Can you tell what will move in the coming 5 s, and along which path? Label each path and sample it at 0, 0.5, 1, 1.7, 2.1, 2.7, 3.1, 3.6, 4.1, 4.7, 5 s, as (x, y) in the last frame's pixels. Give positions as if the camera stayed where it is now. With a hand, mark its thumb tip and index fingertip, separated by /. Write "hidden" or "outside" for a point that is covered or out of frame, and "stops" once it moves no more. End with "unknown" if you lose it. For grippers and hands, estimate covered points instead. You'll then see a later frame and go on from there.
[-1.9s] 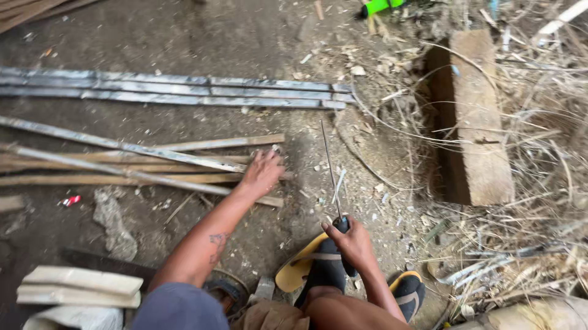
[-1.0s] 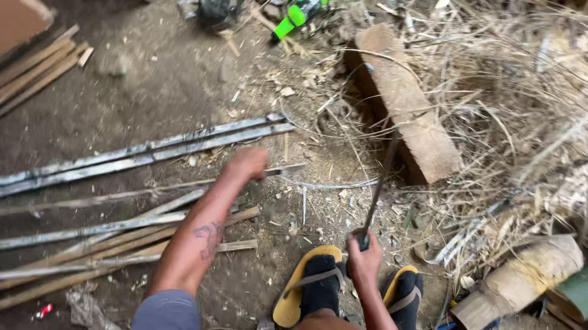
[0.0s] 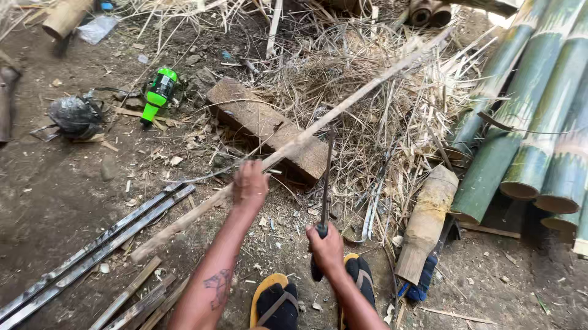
machete with dark handle: (325, 200) (338, 176) (320, 194) (328, 161) (335, 144) (350, 136) (346, 147) (356, 131) (325, 160) (356, 139) (376, 151)
long gray bamboo strip: (294, 145) (286, 147) (290, 155) (286, 158) (287, 153) (267, 176) (255, 183) (225, 202) (226, 208) (188, 231) (188, 222)
thin bamboo sliver: hidden hidden hidden hidden (296, 127) (280, 157) (277, 166) (257, 172) (273, 140) (261, 140) (255, 139)
left hand: (262, 175)/(261, 172) (262, 158)/(264, 156) (266, 176)/(264, 174) (254, 195)/(255, 197) (283, 169)/(277, 165) (260, 194)/(253, 181) (255, 187)/(250, 191) (221, 209)/(215, 211) (280, 179)/(275, 185) (213, 221)/(210, 214) (228, 207)/(216, 189)
right hand: (307, 227)/(311, 232) (370, 207)/(380, 192) (355, 219)/(361, 207) (348, 178)/(365, 189) (349, 175)/(354, 183) (359, 156)/(374, 166) (359, 167)/(374, 165) (361, 161)/(375, 171) (342, 184)/(357, 192) (368, 167)/(382, 176) (379, 171)/(393, 191)

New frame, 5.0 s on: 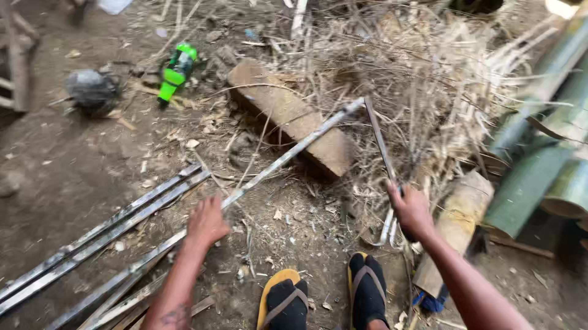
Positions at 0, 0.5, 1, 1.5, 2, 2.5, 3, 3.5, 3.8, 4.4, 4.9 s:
machete with dark handle: (385, 160) (353, 191) (371, 173) (358, 192) (362, 198) (362, 191) (339, 178) (355, 163) (341, 173) (313, 208) (332, 181)
long gray bamboo strip: (188, 232) (190, 229) (190, 229) (190, 229) (195, 223) (344, 127) (327, 140) (330, 139) (329, 145) (321, 160) (309, 168)
thin bamboo sliver: (258, 145) (277, 116) (343, 115) (335, 176) (320, 149) hidden hidden hidden hidden hidden hidden
left hand: (229, 215)/(217, 197) (280, 147)/(276, 152) (310, 174)/(314, 171) (307, 172)/(316, 172) (219, 207)/(220, 195) (253, 207)/(240, 178) (272, 196)/(275, 199) (268, 215)/(259, 214) (256, 221)/(252, 224) (238, 225)/(237, 226) (277, 198)/(268, 199)
right hand: (388, 183)/(402, 203) (355, 218)/(362, 228) (358, 220)/(362, 218) (355, 225)/(359, 234) (359, 230)/(362, 238) (356, 226)/(361, 235) (358, 225)/(373, 212) (366, 208)/(381, 208) (351, 208)/(368, 204) (354, 220)/(364, 218) (356, 208)/(368, 212)

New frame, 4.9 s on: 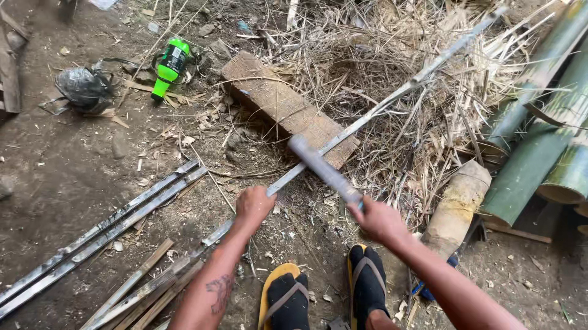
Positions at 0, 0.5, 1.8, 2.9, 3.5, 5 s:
machete with dark handle: (331, 177) (301, 211) (355, 157) (320, 179) (342, 162) (353, 148)
long gray bamboo strip: (308, 164) (319, 157) (283, 178) (260, 192) (255, 199) (194, 229)
left hand: (275, 195)/(266, 196) (244, 225)/(242, 228) (271, 191)/(265, 187) (227, 224)/(222, 224) (256, 205)/(250, 205) (185, 231)/(185, 226)
right hand: (356, 204)/(368, 208) (336, 211)/(349, 212) (360, 188)/(370, 199) (349, 197)/(361, 193) (349, 204)/(363, 199) (365, 180)/(381, 176)

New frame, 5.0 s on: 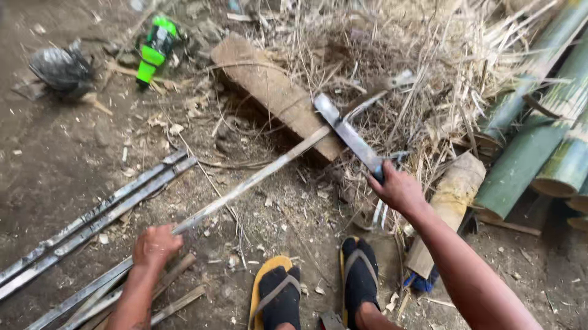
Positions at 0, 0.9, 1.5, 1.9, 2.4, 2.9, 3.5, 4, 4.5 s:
machete with dark handle: (354, 142) (301, 186) (309, 189) (301, 194) (339, 156) (338, 167) (341, 170) stops
long gray bamboo strip: (188, 224) (193, 228) (199, 237) (193, 241) (149, 207) (105, 195) outside (173, 9) (143, 112)
left hand: (179, 226)/(178, 220) (225, 198)/(223, 197) (245, 196)/(241, 195) (229, 203)/(227, 206) (227, 181)/(221, 176) (237, 144)/(246, 141) (319, 118)/(315, 102) (307, 113)/(300, 101) (288, 132)/(281, 121)
right hand: (365, 175)/(381, 171) (340, 201)/(352, 193) (348, 205)/(360, 197) (341, 211)/(353, 201) (353, 201)/(368, 190) (348, 213)/(364, 200) (352, 212)/(363, 204) (349, 207)/(359, 205) (349, 211)/(358, 203)

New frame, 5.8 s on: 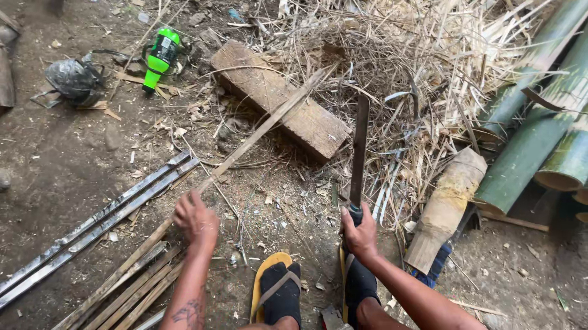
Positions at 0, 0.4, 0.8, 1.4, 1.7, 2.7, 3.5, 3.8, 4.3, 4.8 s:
machete with dark handle: (358, 170) (347, 166) (354, 175) (323, 167) (342, 154) (347, 143) (315, 176) (318, 162) (325, 163) (376, 109)
long gray bamboo strip: (179, 213) (236, 165) (239, 165) (320, 128) (316, 131) (302, 140) (304, 157) (304, 146) (298, 154) (281, 161)
left hand: (205, 211)/(193, 191) (238, 169)/(235, 164) (231, 204)/(215, 183) (275, 184)/(261, 162) (253, 202)/(249, 188) (253, 187)/(251, 178) (274, 183)/(271, 191) (267, 182)/(265, 183) (247, 193)/(245, 199) (209, 209)/(207, 217)
right hand: (343, 210)/(348, 210) (338, 206)/(342, 207) (343, 206)/(346, 212) (335, 211)/(351, 200) (354, 192)/(369, 190) (366, 165)/(383, 170) (331, 195)/(353, 197) (334, 191)/(353, 197) (352, 175)/(367, 183) (380, 134)/(395, 151)

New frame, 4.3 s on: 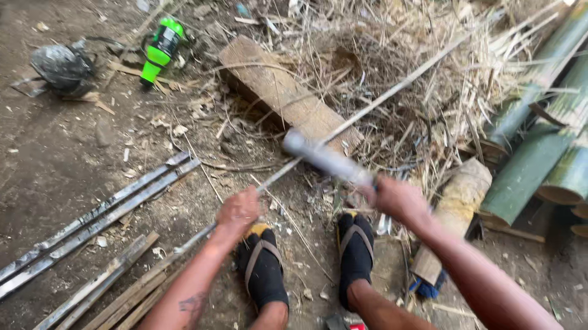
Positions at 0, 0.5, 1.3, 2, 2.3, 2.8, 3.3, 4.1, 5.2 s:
machete with dark handle: (337, 165) (394, 111) (337, 142) (362, 123) (369, 126) (310, 180) (323, 167) (308, 189) (341, 143)
long gray bamboo strip: (308, 153) (288, 159) (297, 151) (288, 157) (293, 157) (298, 161) (294, 161) (287, 171) (280, 173)
left hand: (254, 194)/(250, 200) (212, 210)/(210, 217) (270, 187)/(267, 191) (228, 214)/(226, 217) (250, 194)/(245, 203) (264, 191)/(265, 194) (232, 206)/(230, 219) (256, 195)/(254, 201) (299, 164)/(298, 171)
right hand: (367, 180)/(380, 187) (398, 138)/(411, 155) (346, 179)/(365, 190) (383, 153)/(396, 161) (384, 154)/(399, 167) (340, 195)/(359, 201) (359, 177)/(376, 182) (346, 192)/(361, 195) (364, 174)/(374, 182)

